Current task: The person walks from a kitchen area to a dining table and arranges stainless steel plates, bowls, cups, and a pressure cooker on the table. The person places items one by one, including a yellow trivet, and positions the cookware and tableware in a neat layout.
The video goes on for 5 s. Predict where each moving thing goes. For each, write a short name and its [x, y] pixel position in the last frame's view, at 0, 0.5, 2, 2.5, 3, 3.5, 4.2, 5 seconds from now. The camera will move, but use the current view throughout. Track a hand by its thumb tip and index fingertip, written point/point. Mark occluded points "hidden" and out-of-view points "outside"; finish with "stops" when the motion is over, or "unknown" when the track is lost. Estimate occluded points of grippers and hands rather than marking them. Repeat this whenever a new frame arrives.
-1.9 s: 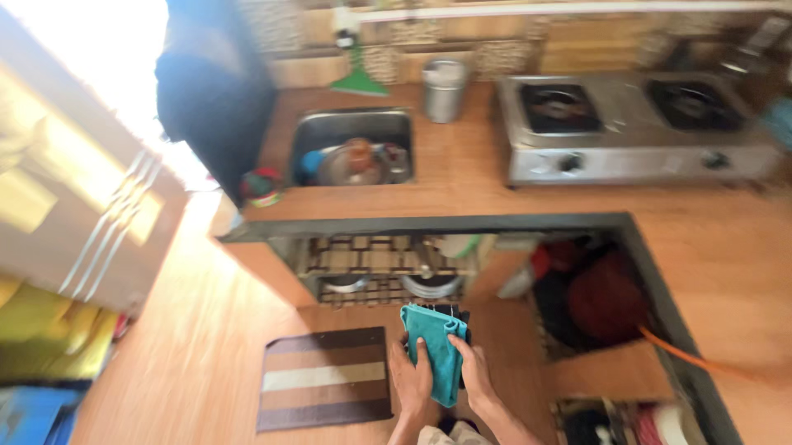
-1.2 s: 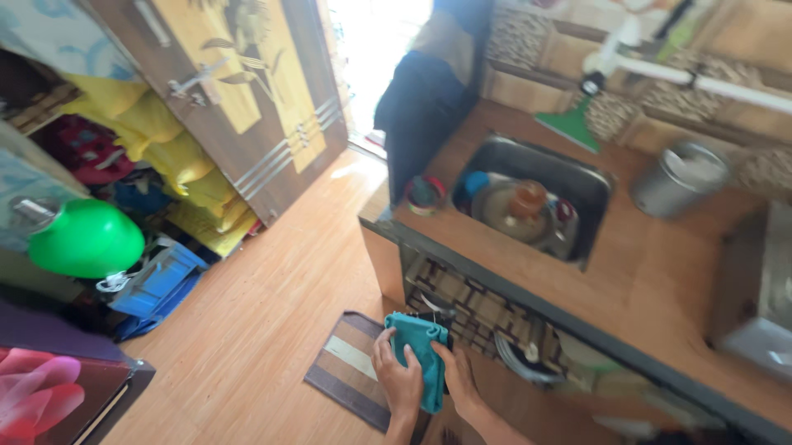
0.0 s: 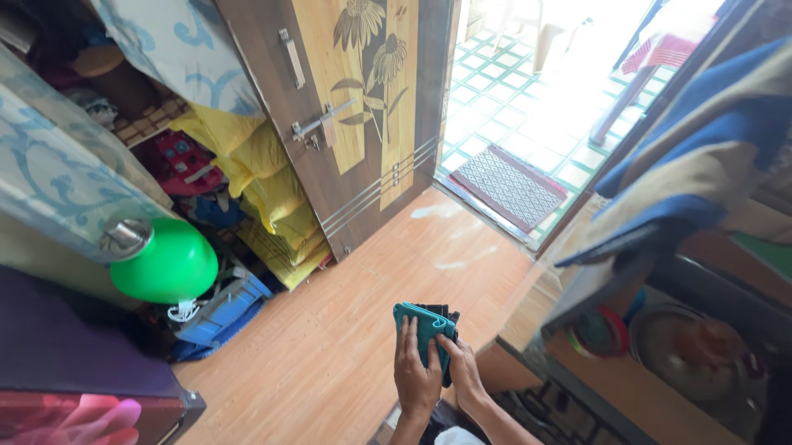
folded teal cloth: [426, 336] [449, 244] [520, 91] [568, 52] [604, 29] [628, 11] [686, 7] outside
black towel with white stripes: [443, 316] [462, 247] [523, 134] [565, 102] [600, 73] [622, 54] [686, 45] [743, 57]
left hand: [430, 339]/[411, 319] [460, 264]/[438, 245] [509, 115]/[516, 126] [561, 92]/[556, 95] [590, 66]/[589, 71] [611, 48]/[611, 54] [666, 36]/[669, 39] [703, 18]/[705, 15]
right hand: [442, 336]/[430, 338] [460, 264]/[444, 265] [522, 131]/[519, 133] [558, 101]/[563, 101] [594, 70]/[599, 75] [614, 50]/[619, 56] [688, 43]/[689, 46] [749, 55]/[750, 60]

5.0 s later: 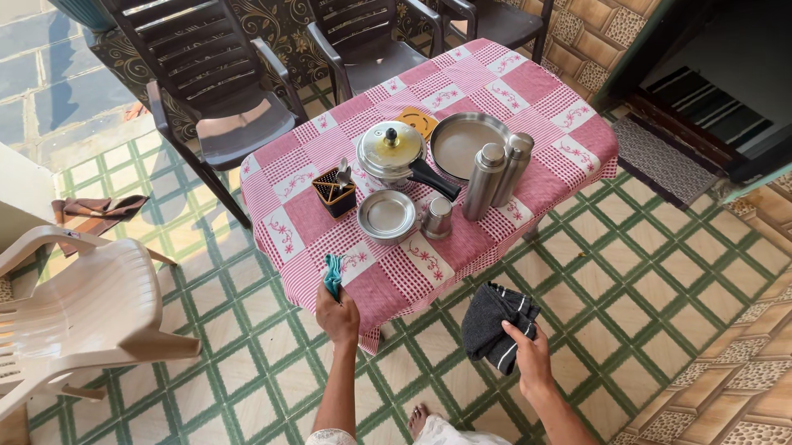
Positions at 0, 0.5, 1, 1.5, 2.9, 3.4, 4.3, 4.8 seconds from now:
folded teal cloth: [333, 277] [339, 289] [353, 274] stops
black towel with white stripes: [499, 325] [540, 307] [583, 247] [629, 180] [587, 133] [579, 131] [586, 135] [599, 131]
left hand: [339, 291]/[330, 278] [371, 308]/[355, 282] [538, 243]/[531, 223] [636, 182]/[629, 166] [580, 101]/[576, 103] [581, 147]/[572, 127] [587, 155]/[570, 159] [595, 152]/[580, 158]
right hand: [507, 324]/[507, 315] [550, 305]/[550, 300] [592, 242]/[587, 240] [629, 192]/[623, 189] [594, 159]/[590, 161] [599, 141]/[595, 119] [593, 130]/[591, 107] [596, 124]/[596, 97]

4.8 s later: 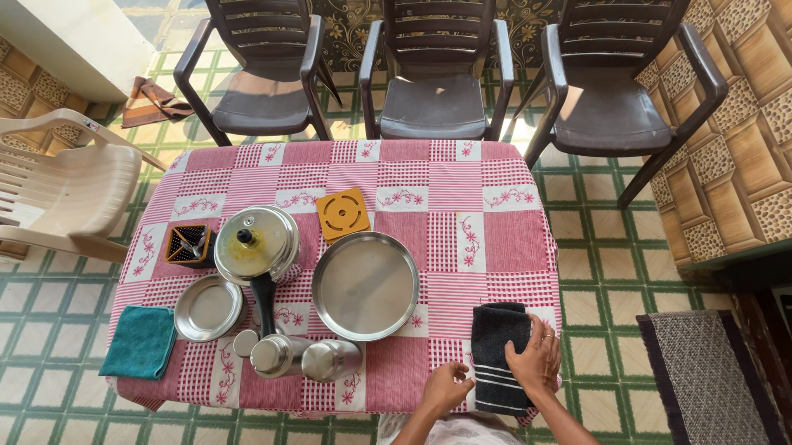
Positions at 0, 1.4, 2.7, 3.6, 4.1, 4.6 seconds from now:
black towel with white stripes: [501, 357] [501, 327] stops
large steel plate: [365, 286] [375, 289] [466, 216] [482, 241] stops
left hand: [475, 379]/[465, 368] [340, 251]/[341, 252] [397, 201]/[412, 216] [429, 261]/[427, 264] [419, 304]/[410, 298] [413, 312]/[414, 308]
right hand: [512, 343]/[533, 314] [389, 336]/[388, 338] [514, 235]/[517, 236] [527, 250]/[520, 258] [497, 265]/[507, 257] [435, 306]/[436, 296]

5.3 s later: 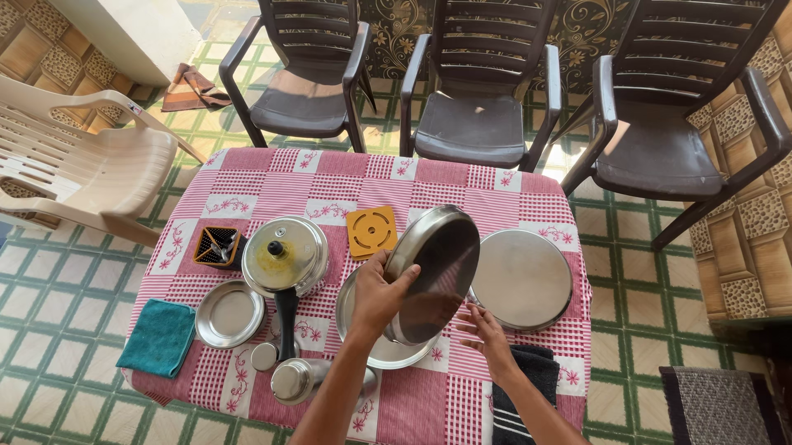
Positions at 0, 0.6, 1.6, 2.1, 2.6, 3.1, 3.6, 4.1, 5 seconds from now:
large steel plate: [432, 274] [353, 200] [338, 170] [347, 186] [347, 189] [331, 177] stops
large steel plate: [386, 321] [386, 321] [386, 321] [386, 321] [386, 321] [386, 321] [386, 321] [387, 306] [372, 252]
left hand: [415, 268]/[408, 263] [312, 198]/[315, 196] [304, 181]/[305, 181] [314, 191]/[312, 192] [314, 195]/[310, 195] [301, 177]/[297, 170] [274, 246]/[277, 228] [274, 321]/[271, 305] [196, 316]/[195, 302]
right hand: [476, 311]/[464, 309] [412, 209]/[409, 210] [377, 178]/[384, 175] [386, 195]/[395, 195] [385, 201]/[398, 199] [393, 213]/[403, 208] [370, 352]/[375, 337] [403, 360]/[394, 361] [385, 284]/[388, 269]

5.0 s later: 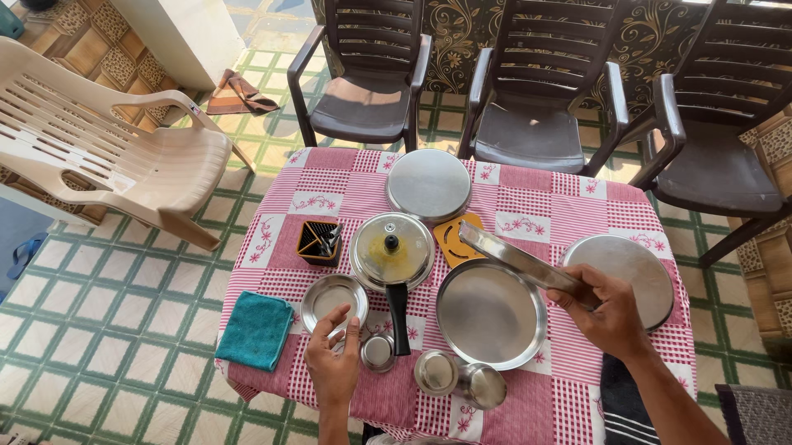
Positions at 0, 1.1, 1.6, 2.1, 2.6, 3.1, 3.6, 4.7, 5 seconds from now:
large steel plate: [528, 265] [211, 258] [276, 248] [309, 247] [315, 247] [315, 244] [316, 236] stops
black and yellow cutlery holder: [321, 242] [328, 248] [373, 210] [382, 203] stops
left hand: [354, 320]/[347, 306] [176, 292]/[179, 286] [242, 268]/[244, 265] [283, 258]/[283, 258] [287, 255]/[276, 260] [304, 259]/[275, 251] [316, 276]/[290, 256] [470, 278]/[467, 259] [485, 301]/[477, 284]
right hand: [554, 297]/[556, 283] [326, 277]/[307, 224] [365, 230]/[361, 192] [326, 247]/[330, 222] [330, 268]/[326, 238] [330, 270]/[329, 243] [343, 216]/[348, 203] [513, 293]/[517, 285] [500, 255]/[506, 242]

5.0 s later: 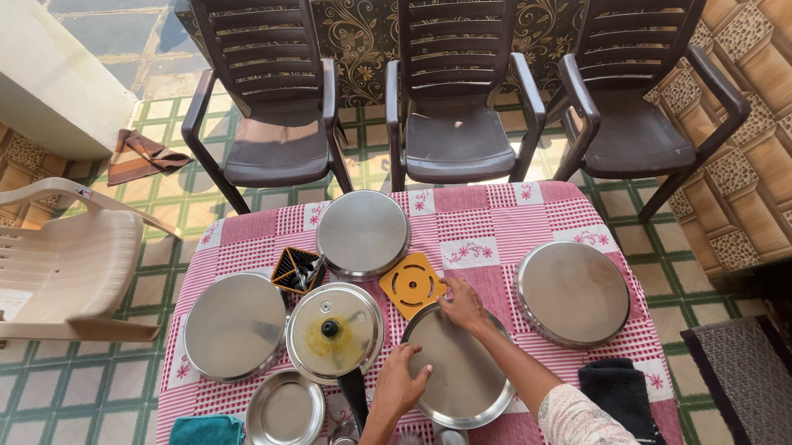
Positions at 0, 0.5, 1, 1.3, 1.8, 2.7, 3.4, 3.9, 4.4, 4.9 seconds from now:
large steel plate: [363, 234] [363, 234] [363, 234] [363, 234] [363, 234] [374, 231] [390, 231] stops
large steel plate: [459, 363] [459, 363] [459, 363] [462, 370] [473, 383] [473, 383] [473, 383] [473, 383] [476, 385] [512, 409]
yellow square trivet: [412, 286] [409, 292] [412, 291] [411, 295] [414, 311] stops
left hand: [429, 368]/[417, 348] [415, 385]/[407, 368] [425, 366]/[413, 349] [433, 352]/[412, 326] [425, 310]/[393, 288] [403, 267]/[363, 267] [442, 301]/[410, 274] [372, 365]/[371, 350] [368, 418]/[351, 407] [368, 420]/[353, 408]
right hand: [438, 298]/[442, 280] [405, 269]/[411, 256] [414, 269]/[415, 258] [414, 274]/[418, 265] [413, 284]/[416, 271] [396, 243]/[408, 210] [424, 259]/[445, 227] [449, 309]/[458, 286] [417, 369]/[413, 357] [455, 385]/[452, 375]

